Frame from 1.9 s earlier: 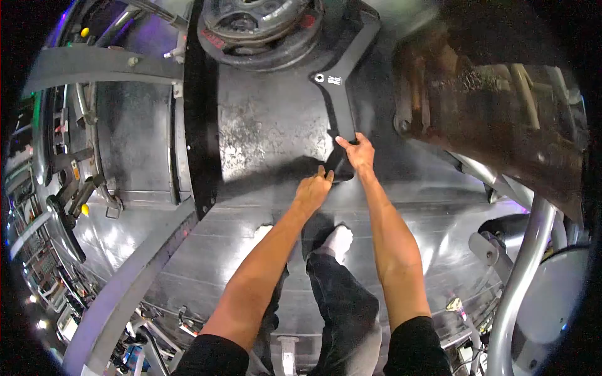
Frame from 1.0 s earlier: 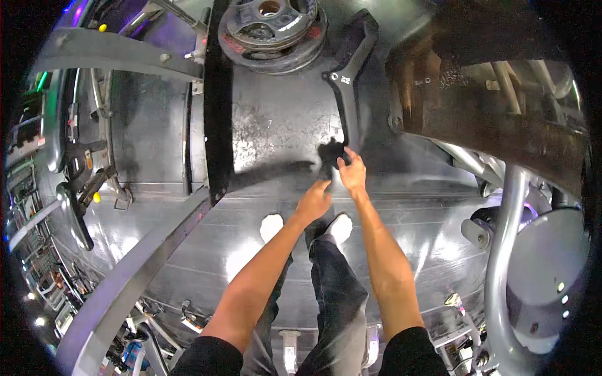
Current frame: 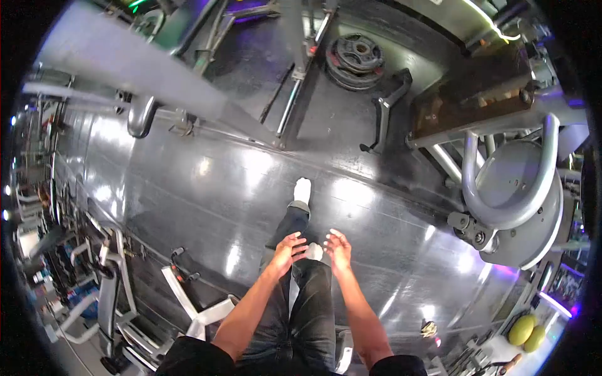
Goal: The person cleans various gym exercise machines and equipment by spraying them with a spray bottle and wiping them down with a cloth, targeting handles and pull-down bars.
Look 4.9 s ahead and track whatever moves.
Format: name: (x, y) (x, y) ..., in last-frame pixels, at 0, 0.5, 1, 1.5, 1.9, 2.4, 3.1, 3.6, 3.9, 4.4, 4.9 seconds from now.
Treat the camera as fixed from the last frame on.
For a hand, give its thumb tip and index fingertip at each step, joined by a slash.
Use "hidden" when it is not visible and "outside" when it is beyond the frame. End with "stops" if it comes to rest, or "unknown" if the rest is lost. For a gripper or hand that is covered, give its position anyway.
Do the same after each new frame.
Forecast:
long straight metal bar: (277, 91) (277, 91) (277, 91) (277, 91) (277, 91) (277, 91) (269, 67) (217, 94) (195, 106) (181, 100) (167, 128)
left hand: (297, 238)/(298, 233) (256, 252)/(261, 243) (189, 248)/(192, 237) (162, 199)/(170, 191) (188, 147)/(198, 146) (230, 113)/(236, 114) (232, 119)/(236, 117) (215, 105)/(220, 107) (197, 114)/(203, 116) (177, 124)/(184, 122) (173, 121)/(179, 124)
right hand: (333, 235)/(331, 230) (303, 242)/(302, 235) (209, 221)/(210, 215) (185, 172)/(193, 163) (219, 147)/(225, 148) (250, 122)/(256, 124) (243, 111)/(247, 113) (192, 141)/(193, 144) (174, 160)/(179, 160) (164, 168)/(176, 167) (166, 223)/(176, 223)

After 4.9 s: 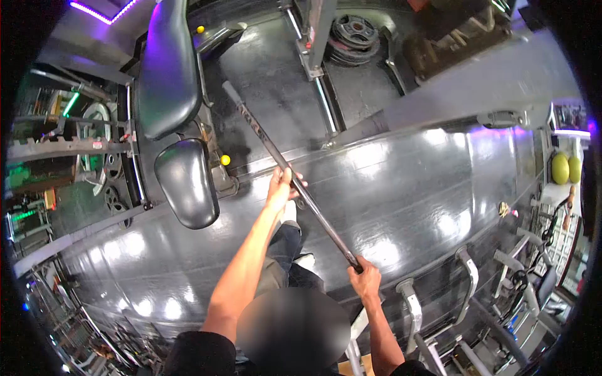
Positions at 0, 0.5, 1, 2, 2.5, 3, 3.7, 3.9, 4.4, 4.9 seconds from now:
long straight metal bar: (293, 179) (345, 247) (404, 278) (443, 195) (453, 137) (440, 92) (390, 66) (386, 67) (375, 68) (373, 73)
left hand: (290, 168)/(292, 168) (348, 243)/(345, 241) (404, 269)/(399, 269) (456, 177)/(451, 174) (454, 246)/(446, 245) (461, 185)/(452, 185) (409, 140)/(401, 137) (401, 134)/(393, 132) (392, 125)/(385, 125) (386, 126)/(378, 124)
right hand: (350, 267)/(356, 259) (396, 299)/(403, 292) (420, 327)/(426, 322) (444, 262)/(442, 256) (460, 204)/(454, 198) (451, 147)/(446, 141) (401, 113)/(398, 110) (394, 109)/(391, 107) (381, 105)/(381, 104) (381, 106)/(382, 102)

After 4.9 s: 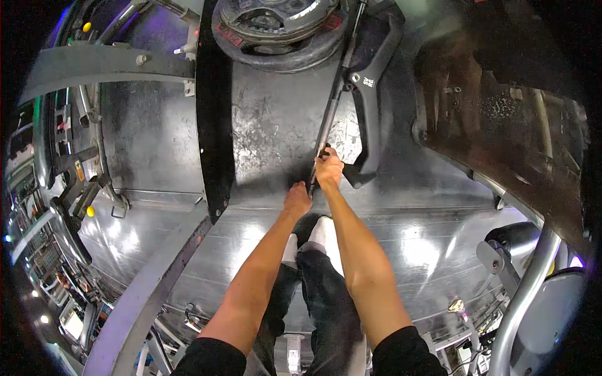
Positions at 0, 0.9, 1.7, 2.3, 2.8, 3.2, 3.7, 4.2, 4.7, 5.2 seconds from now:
long straight metal bar: (339, 83) (322, 97) (322, 97) (322, 97) (322, 97) (322, 97) hidden hidden hidden hidden
left hand: (310, 196)/(301, 184) (293, 284)/(297, 268) outside/(260, 357) outside outside outside outside outside (485, 354)/(482, 352) (464, 314)/(461, 312)
right hand: (315, 159)/(325, 149) (361, 271)/(360, 256) outside outside outside outside outside outside (463, 361)/(461, 358) (458, 320)/(457, 321)

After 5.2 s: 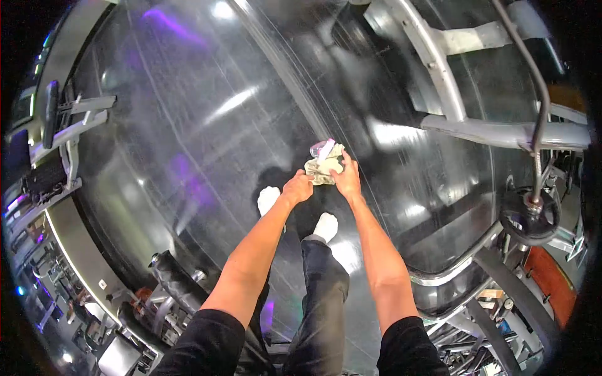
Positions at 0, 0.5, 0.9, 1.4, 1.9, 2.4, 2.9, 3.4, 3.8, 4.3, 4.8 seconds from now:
beige cleaning cloth: (323, 168) (319, 176) (295, 207) (260, 267) (246, 324) outside outside outside outside outside outside
pink and white spray bottle: (323, 150) (323, 145) (325, 165) (372, 299) outside hidden hidden hidden outside outside outside
left hand: (310, 183)/(313, 179) (320, 179)/(321, 174) (293, 200)/(282, 195) (234, 263)/(262, 261) (206, 333)/(252, 340) unknown
right hand: (332, 172)/(342, 151) (320, 156)/(331, 139) (319, 174)/(338, 155) (362, 284)/(395, 256) outside outside unknown

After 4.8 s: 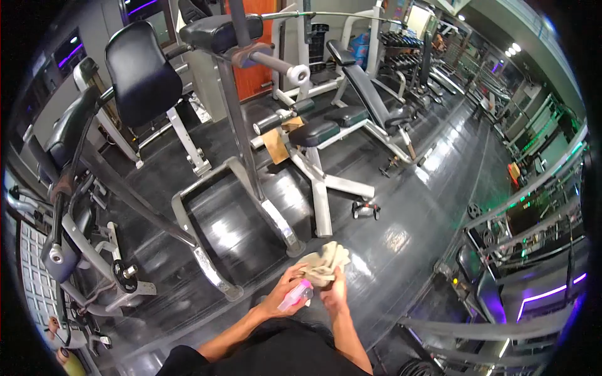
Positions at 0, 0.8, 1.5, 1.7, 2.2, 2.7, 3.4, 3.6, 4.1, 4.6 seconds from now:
beige cleaning cloth: (325, 264) (384, 184) (376, 139) (371, 127) (368, 130) (358, 122) (325, 126) (306, 131) (322, 131) (299, 139)
pink and white spray bottle: (296, 295) (340, 195) (341, 161) (343, 155) (338, 150) (330, 146) (334, 148) (336, 159) (343, 162) (345, 161)
left hand: (306, 298)/(310, 285) (349, 196)/(344, 188) (340, 154)/(335, 153) (343, 148)/(340, 149) (338, 142)/(337, 143) (328, 140)/(327, 142) (332, 143)/(330, 145) (332, 153)/(331, 155) (341, 158)/(339, 158) (343, 158)/(341, 157)
right hand: (335, 267)/(328, 259) (400, 172)/(384, 167) (382, 129)/(371, 128) (376, 117)/(364, 119) (370, 120)/(362, 123) (358, 113)/(352, 118) (329, 129)/(323, 123) (308, 130)/(303, 126) (327, 134)/(315, 133) (301, 142)/(294, 143)

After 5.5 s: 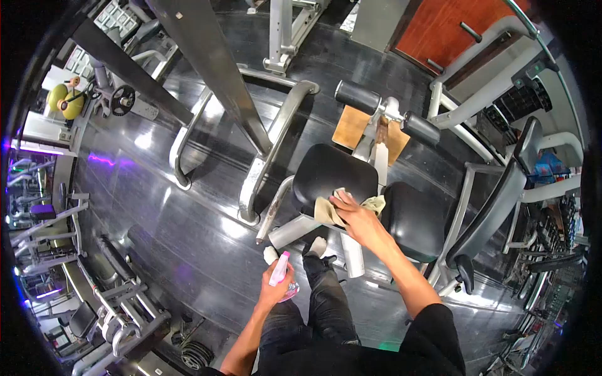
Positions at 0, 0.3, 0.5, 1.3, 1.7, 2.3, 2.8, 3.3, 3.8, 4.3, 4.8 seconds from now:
beige cleaning cloth: (340, 209) (357, 162) (372, 158) (347, 210) (342, 160) (335, 196) (253, 198) (272, 192) (256, 232) (257, 252) (268, 275)
pink and white spray bottle: (283, 276) (282, 274) (280, 276) (282, 279) (274, 278) (277, 279) (255, 286) (232, 301) (232, 301) (243, 307) (257, 305)
left hand: (292, 270)/(290, 268) (291, 270)/(289, 266) (288, 273)/(287, 269) (291, 276)/(290, 272) (283, 275)/(282, 270) (285, 276)/(285, 274) (263, 285)/(262, 280) (240, 297)/(238, 294) (241, 299)/(240, 297) (250, 305)/(249, 299) (266, 304)/(265, 293)
right hand: (348, 217)/(329, 198) (361, 165)/(359, 156) (367, 153)/(369, 151) (349, 221)/(337, 198) (344, 158)/(340, 146) (330, 220)/(309, 210) (267, 192)/(260, 183) (273, 210)/(267, 196) (258, 231)/(252, 220) (258, 262)/(255, 244) (274, 278)/(268, 277)

